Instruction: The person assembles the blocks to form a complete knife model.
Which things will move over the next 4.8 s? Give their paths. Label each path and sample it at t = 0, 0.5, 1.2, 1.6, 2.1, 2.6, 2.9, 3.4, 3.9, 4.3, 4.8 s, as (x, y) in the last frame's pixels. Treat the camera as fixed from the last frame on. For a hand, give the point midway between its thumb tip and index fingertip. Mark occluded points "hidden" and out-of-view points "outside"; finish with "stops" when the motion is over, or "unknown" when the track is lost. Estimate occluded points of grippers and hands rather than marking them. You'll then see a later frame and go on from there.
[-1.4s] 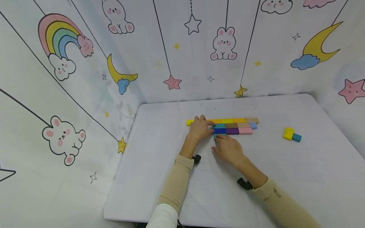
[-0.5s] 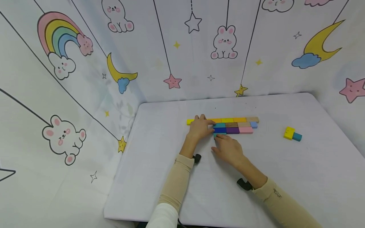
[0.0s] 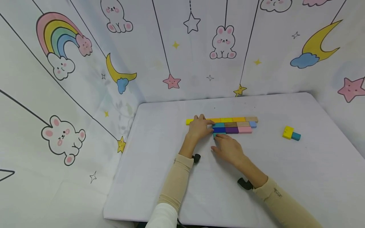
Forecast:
yellow rectangular block: (288, 132) (288, 132) (288, 132) (288, 132) (288, 132) (289, 131) (289, 132) (285, 134) (280, 136) (277, 136) (272, 138)
right hand: (215, 143) (218, 141) (250, 132) (268, 131) (288, 132) (293, 136) (292, 134) (291, 136) (285, 138) (281, 140) (276, 142)

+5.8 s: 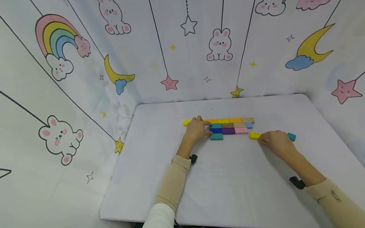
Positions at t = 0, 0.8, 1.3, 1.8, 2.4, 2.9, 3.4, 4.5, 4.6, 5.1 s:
yellow rectangular block: (256, 136) (255, 136) (252, 137) (248, 137) (241, 136) (239, 137) (236, 136) (230, 136) stops
right hand: (263, 141) (262, 140) (260, 140) (256, 140) (249, 139) (246, 139) (243, 138) (237, 138) stops

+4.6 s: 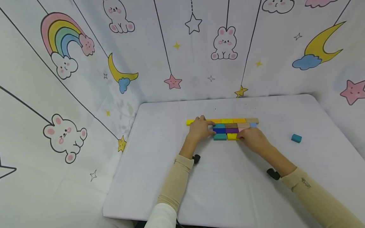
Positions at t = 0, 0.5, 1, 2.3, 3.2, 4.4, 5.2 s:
small teal-blue block: (297, 138) (297, 138) (297, 138) hidden (296, 137) (281, 139) (273, 140)
right hand: (240, 139) (239, 139) (244, 137) (288, 137) (303, 140) (287, 140) (278, 141)

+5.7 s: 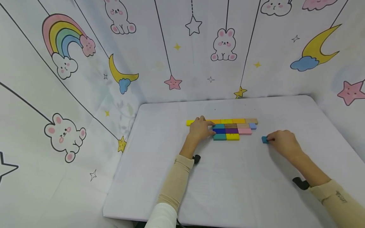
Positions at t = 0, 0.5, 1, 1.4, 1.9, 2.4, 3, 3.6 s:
small teal-blue block: (266, 139) (262, 140) (259, 140) (255, 139) (250, 139) (247, 138) (244, 137) (243, 136)
right hand: (271, 141) (267, 141) (263, 141) (260, 141) (255, 140) (251, 139) (248, 138) (246, 137)

